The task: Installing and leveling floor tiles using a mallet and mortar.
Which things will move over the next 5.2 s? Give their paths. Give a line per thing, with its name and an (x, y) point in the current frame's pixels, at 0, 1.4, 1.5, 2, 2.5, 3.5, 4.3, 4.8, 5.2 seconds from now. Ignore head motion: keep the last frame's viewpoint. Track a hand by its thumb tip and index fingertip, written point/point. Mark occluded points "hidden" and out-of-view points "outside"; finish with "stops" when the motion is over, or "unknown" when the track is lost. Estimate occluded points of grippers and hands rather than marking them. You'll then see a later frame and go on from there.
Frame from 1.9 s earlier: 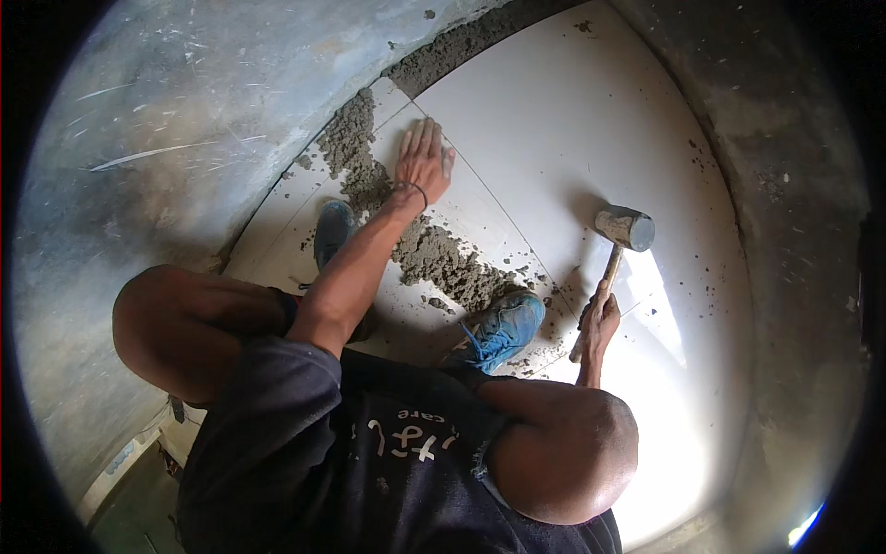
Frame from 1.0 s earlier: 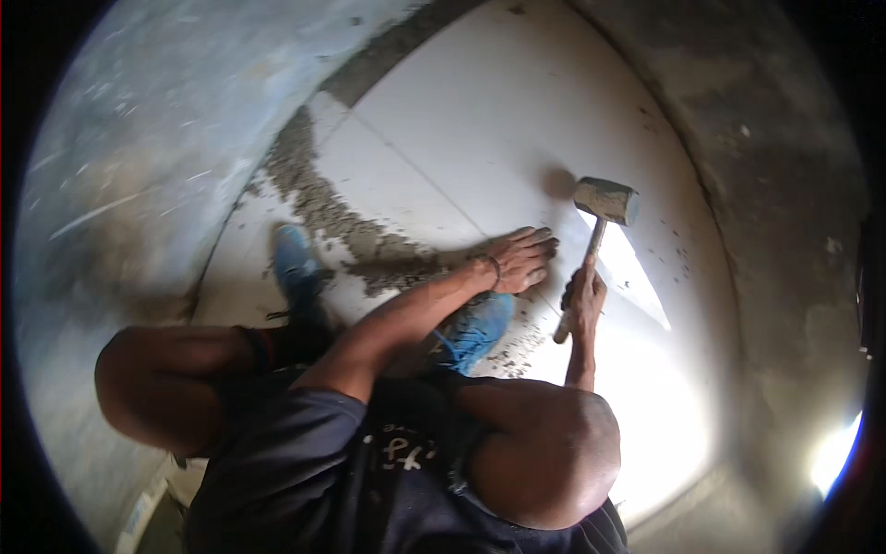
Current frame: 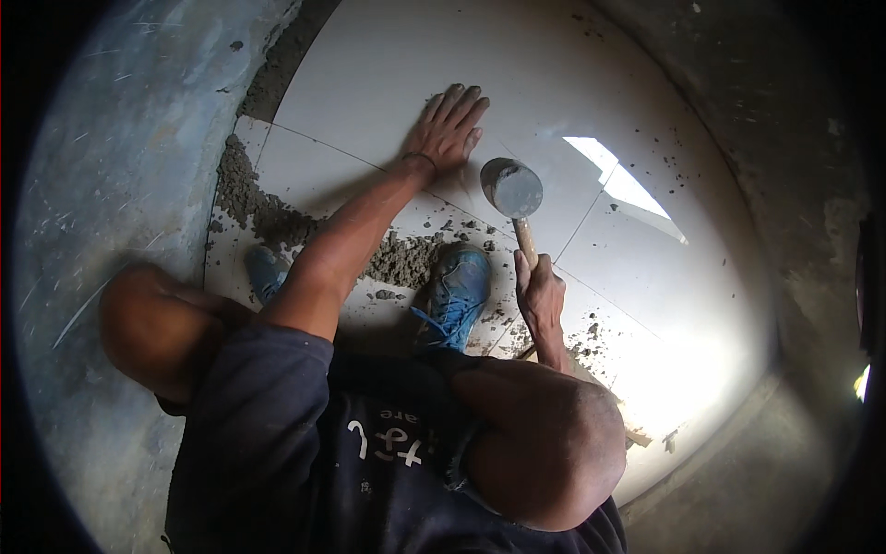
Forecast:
rubber mallet with wooden handle: (519, 212) (623, 283) (627, 299) (598, 280) (634, 289) (671, 282) stops
left hand: (477, 132)/(484, 101) (545, 241)/(569, 228) (545, 241)/(569, 229) (546, 242)/(568, 228) (566, 284)/(587, 268) (452, 64)/(452, 39) (604, 72)/(612, 53) (600, 70)/(614, 54) (594, 66)/(609, 55)
right hand: (519, 253)/(535, 265) (590, 307)/(577, 323) (592, 310)/(578, 323) (571, 310)/(564, 327) (609, 312)/(592, 326) (622, 60)/(650, 54) (627, 80)/(645, 67) (609, 90)/(628, 79) (674, 144)/(669, 132)

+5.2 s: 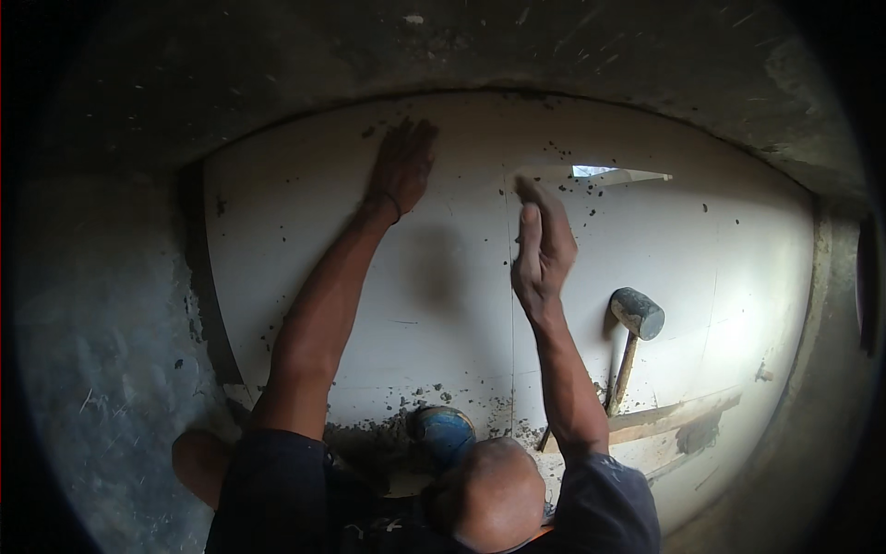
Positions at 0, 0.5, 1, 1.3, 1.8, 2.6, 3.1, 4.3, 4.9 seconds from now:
rubber mallet with wooden handle: (633, 335) (633, 335) (633, 335) (607, 294) (361, 166) (327, 172) (322, 185) (651, 287) (651, 287)
left hand: (427, 155)/(432, 128) (415, 153)/(424, 127) (414, 149)/(422, 125) (378, 138)/(388, 119) (372, 136)/(382, 113) (334, 139)/(349, 118) (330, 136)/(345, 120) (536, 348)/(557, 315) (496, 344)/(509, 313)
right hand: (530, 210)/(522, 192) (453, 112)/(441, 140) (609, 348)/(646, 337) (592, 318)/(597, 324) (403, 208)/(409, 172) (359, 210)/(356, 170) (360, 221)/(358, 185) (637, 308)/(644, 287) (641, 308)/(647, 284)

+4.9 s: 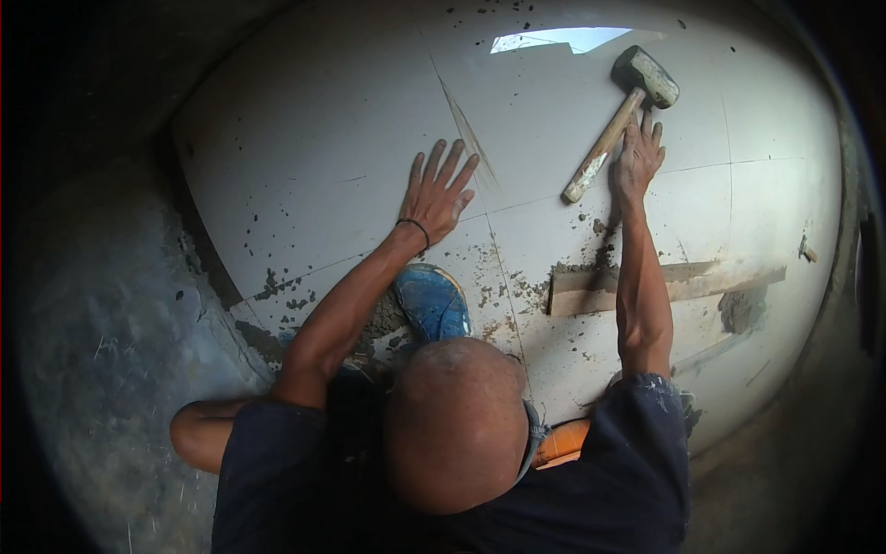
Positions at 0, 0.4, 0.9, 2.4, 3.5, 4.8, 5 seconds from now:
rubber mallet with wooden handle: (634, 100) (634, 100) (634, 100) (634, 100) (634, 100) (376, 86) (252, 144)
left hand: (468, 190)/(470, 151) (508, 178)/(510, 141) (417, 35)/(389, 20) (529, 23)/(539, 6) (403, 138)/(378, 111) (292, 148)/(268, 134) (315, 154)/(291, 153)
right hand: (630, 127)/(633, 105) (627, 128)/(629, 107) (630, 134)/(631, 114) (628, 138)/(627, 121) (639, 131)/(640, 116) (405, 123)/(417, 109) (296, 157)/(287, 126)

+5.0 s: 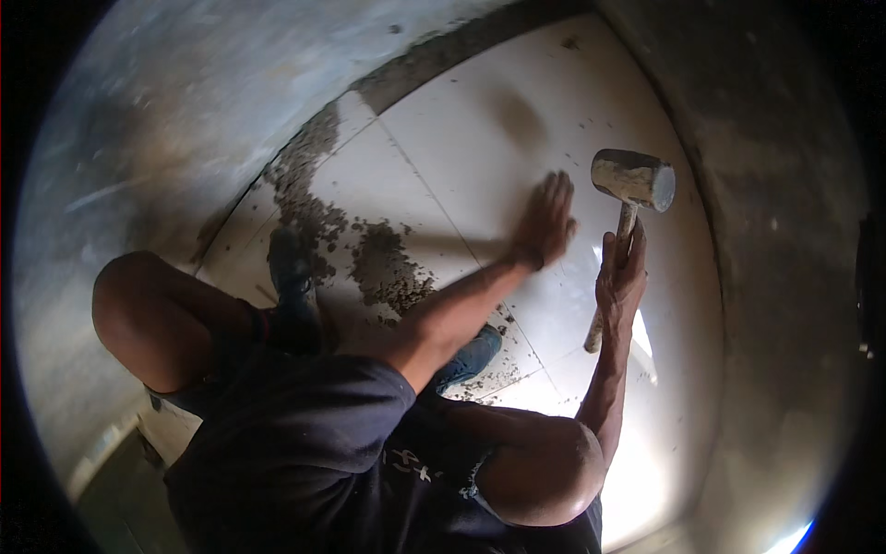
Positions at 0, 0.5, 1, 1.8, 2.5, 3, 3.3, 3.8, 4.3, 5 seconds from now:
rubber mallet with wooden handle: (630, 205) (559, 131) (568, 91) (539, 124) (490, 125) (506, 126) (499, 127) (472, 150) (554, 169) (607, 400)
left hand: (578, 216)/(571, 181) (585, 227)/(573, 191) (584, 228)/(573, 194) (584, 233)/(574, 207) (569, 229)/(563, 217) (576, 239)/(571, 225) (572, 238)/(572, 233) (563, 212)/(572, 195) (581, 234)/(579, 205) (422, 172)/(416, 138)
right hand: (606, 239)/(628, 223) (577, 152)/(584, 122) (567, 131)/(574, 104) (557, 153)/(554, 125) (521, 155)/(517, 130) (523, 158)/(520, 128) (516, 165)/(514, 132) (518, 191)/(517, 182) (561, 214)/(574, 184) (563, 434)/(566, 432)

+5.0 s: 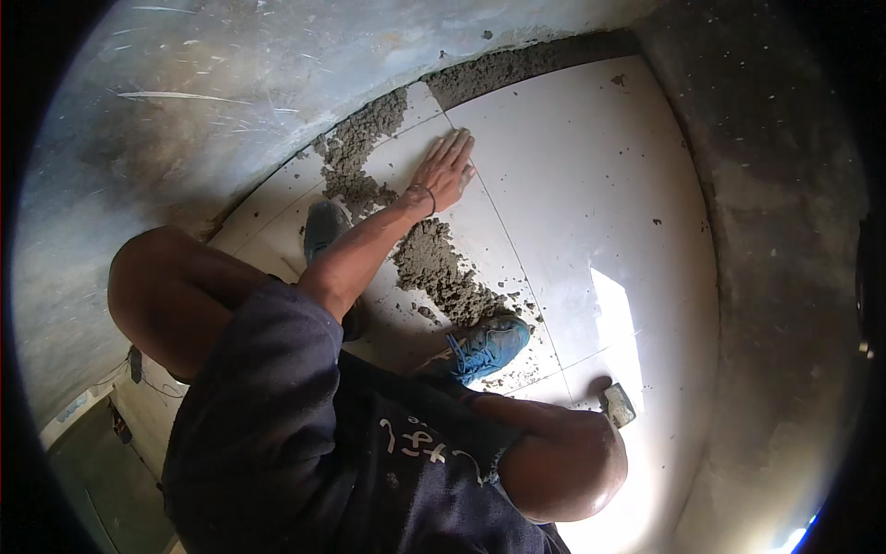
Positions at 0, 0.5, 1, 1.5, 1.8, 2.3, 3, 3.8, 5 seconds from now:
rubber mallet with wooden handle: (615, 407) (605, 415) (605, 415) (605, 415) (605, 415) (605, 415) (537, 444) hidden hidden
left hand: (473, 171)/(472, 139) (475, 193)/(483, 165) (475, 218)/(492, 195) (500, 173)/(513, 149) (500, 200)/(513, 180) (477, 136)/(492, 125) (570, 162)/(589, 173) (569, 160)/(581, 154) (502, 178)/(500, 145)
right hand: (570, 438)/(570, 439) (599, 416)/(620, 425) (527, 220)/(551, 195) (595, 350)/(612, 344) (544, 288)/(579, 276) (560, 297)/(580, 289) (514, 430)/(518, 437) (486, 465)/(482, 472) (611, 108)/(623, 103)

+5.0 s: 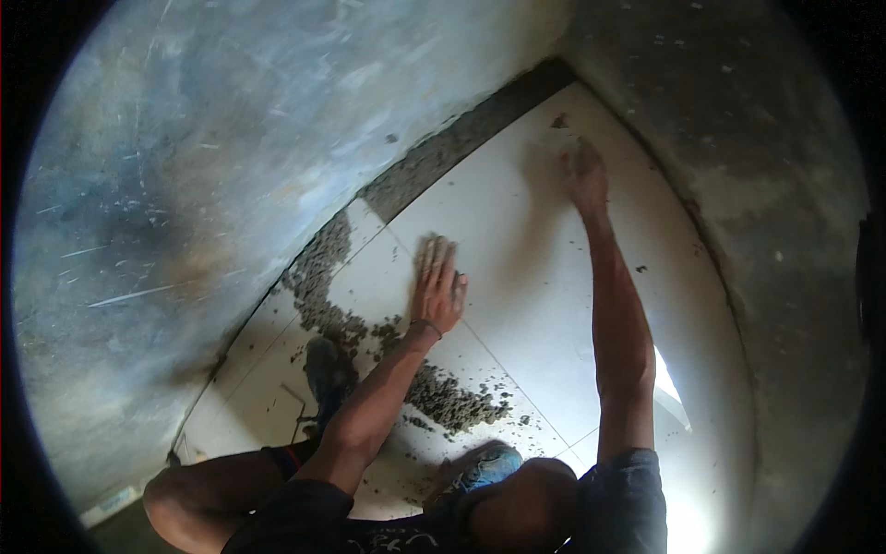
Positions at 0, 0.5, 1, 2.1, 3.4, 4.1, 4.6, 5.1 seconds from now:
mortar trowel with wooden handle: hidden hidden hidden hidden hidden (592, 120) (584, 120) (552, 153)
left hand: (462, 277)/(451, 243) (459, 297)/(451, 263) (492, 380)/(506, 353) (393, 272)/(413, 267) (386, 301)/(396, 284) (231, 341)/(231, 316) (225, 342)/(227, 316) (224, 351)/(224, 325)
right hand: (560, 158)/(573, 145) (494, 303)/(507, 266) (596, 398)/(625, 383) (468, 545)/(464, 546) outside (586, 136)/(591, 125) (585, 143)/(591, 134) (561, 183)/(563, 173)

